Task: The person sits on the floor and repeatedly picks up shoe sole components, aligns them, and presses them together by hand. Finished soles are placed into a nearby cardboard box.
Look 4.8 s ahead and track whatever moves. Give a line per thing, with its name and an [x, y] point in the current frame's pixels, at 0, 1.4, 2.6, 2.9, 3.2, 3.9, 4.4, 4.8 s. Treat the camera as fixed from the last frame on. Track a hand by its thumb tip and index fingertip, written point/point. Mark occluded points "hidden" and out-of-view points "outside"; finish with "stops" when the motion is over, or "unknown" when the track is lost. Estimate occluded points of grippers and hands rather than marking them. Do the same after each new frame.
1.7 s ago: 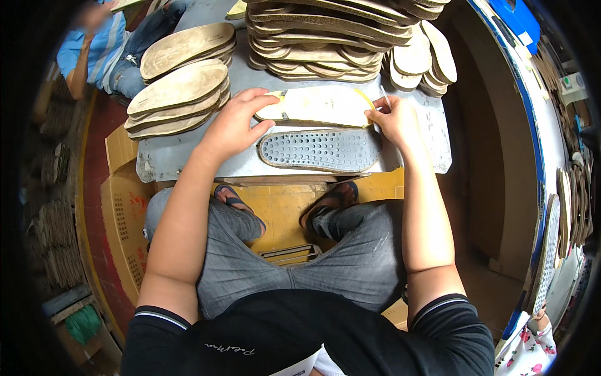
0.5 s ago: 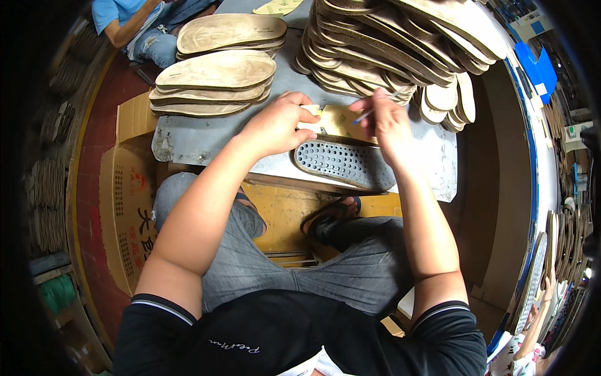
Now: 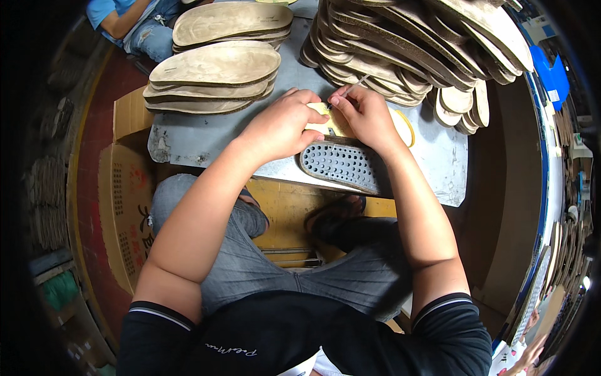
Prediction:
yellow sole-shaped template: [349, 124] [365, 122] [369, 121] [368, 120] [369, 119] [368, 111] [443, 151] [415, 141]
thin white marking pen: [352, 87] hidden [345, 106] [346, 105] [347, 103] [415, 135] [452, 190] [445, 189]
shoe sole with gray dimpled side: [342, 139] [342, 139] [342, 139] [342, 139] [342, 139] [342, 139] [355, 122] [339, 116]
shoe sole with gray dimpled side: [349, 166] [349, 166] [349, 166] [349, 166] [349, 166] [349, 166] [349, 166] [362, 170]
left hand: [316, 137]/[325, 120] [313, 135]/[321, 118] [315, 134]/[321, 121] [314, 135]/[320, 119] [313, 134]/[320, 118] [341, 119]/[353, 79] [300, 125]/[344, 94] [310, 140]/[327, 97]
right hand: [333, 99]/[334, 100] [331, 94]/[332, 95] [330, 122]/[331, 121] [330, 120]/[331, 118] [330, 117]/[331, 117] [400, 125]/[405, 113] [452, 167]/[459, 160] [364, 193]/[385, 162]

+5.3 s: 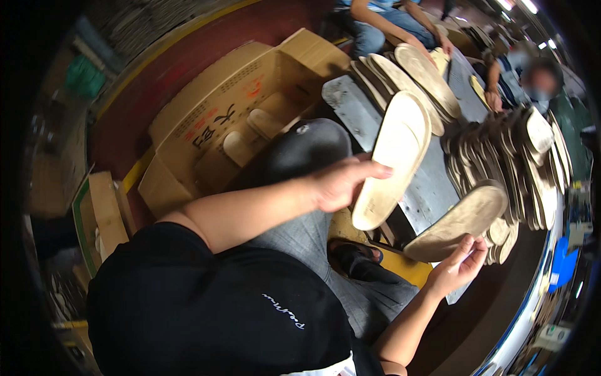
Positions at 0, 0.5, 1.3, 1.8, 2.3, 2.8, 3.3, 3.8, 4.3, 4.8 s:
thin white marking pen: [470, 254] [411, 206] [446, 236] [441, 246] [430, 252] [422, 263] [413, 273] [403, 285] hidden hidden
shoe sole with gray dimpled side: [393, 160] [340, 93] [256, 159] [253, 153] hidden hidden hidden hidden hidden hidden
shoe sole with gray dimpled side: [457, 224] [344, 144] [261, 144] [261, 140] hidden hidden hidden hidden hidden hidden
shoe sole with gray dimpled side: [498, 228] [498, 228] [498, 228] [498, 228] [498, 228] [498, 228] [509, 235] [434, 242] [435, 199] [434, 193]
left hand: [392, 174]/[405, 167] [339, 140]/[342, 127] [249, 137]/[248, 135] [269, 149]/[260, 129] [255, 133]/[243, 118] [246, 139]/[252, 147] [268, 121]/[271, 116] [431, 228]/[432, 241] [414, 209]/[449, 196] [424, 206]/[449, 197]
right hand: [467, 236]/[468, 232] [397, 179]/[413, 163] [440, 211]/[440, 212] [441, 220]/[443, 220] [435, 233]/[440, 226] [473, 246]/[495, 244] [495, 256]/[504, 254] [385, 270]/[417, 261] [456, 275]/[460, 279] [464, 276]/[465, 275]

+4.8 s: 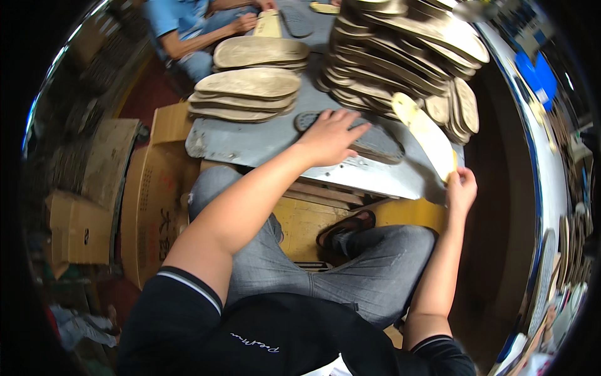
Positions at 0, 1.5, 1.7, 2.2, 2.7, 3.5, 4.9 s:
yellow sole-shaped template: [427, 137] [480, 162] [491, 172] [443, 145] [367, 162] [387, 158] [359, 165]
shoe sole with gray dimpled side: [352, 136] [353, 179] stops
shoe sole with gray dimpled side: [437, 108] [444, 127] [401, 128] [356, 130] stops
left hand: [356, 154]/[372, 126] [445, 162]/[459, 127] [408, 127]/[382, 90] [328, 122]/[313, 101] [304, 181]/[313, 129] [347, 172]/[350, 157] [326, 179]/[335, 159]
right hand: [458, 176]/[459, 174] [480, 183]/[480, 181] [483, 182]/[483, 179] [470, 176]/[470, 174] [421, 173]/[423, 163] [419, 164]/[423, 156] [393, 173]/[405, 158]

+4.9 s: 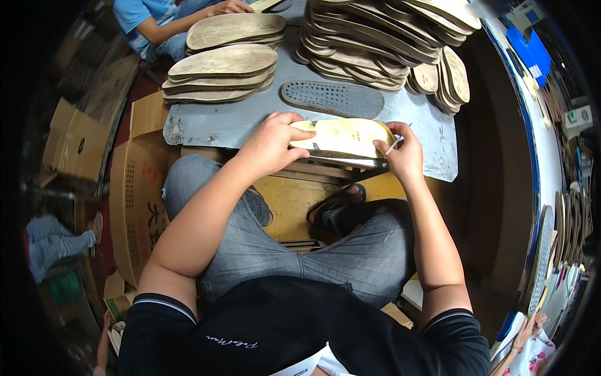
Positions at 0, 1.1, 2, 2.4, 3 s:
thin white marking pen: [395, 143] [326, 107] [325, 108] [326, 106] [329, 104]
right hand: [377, 144]/[389, 127] [317, 114]/[316, 116] stops

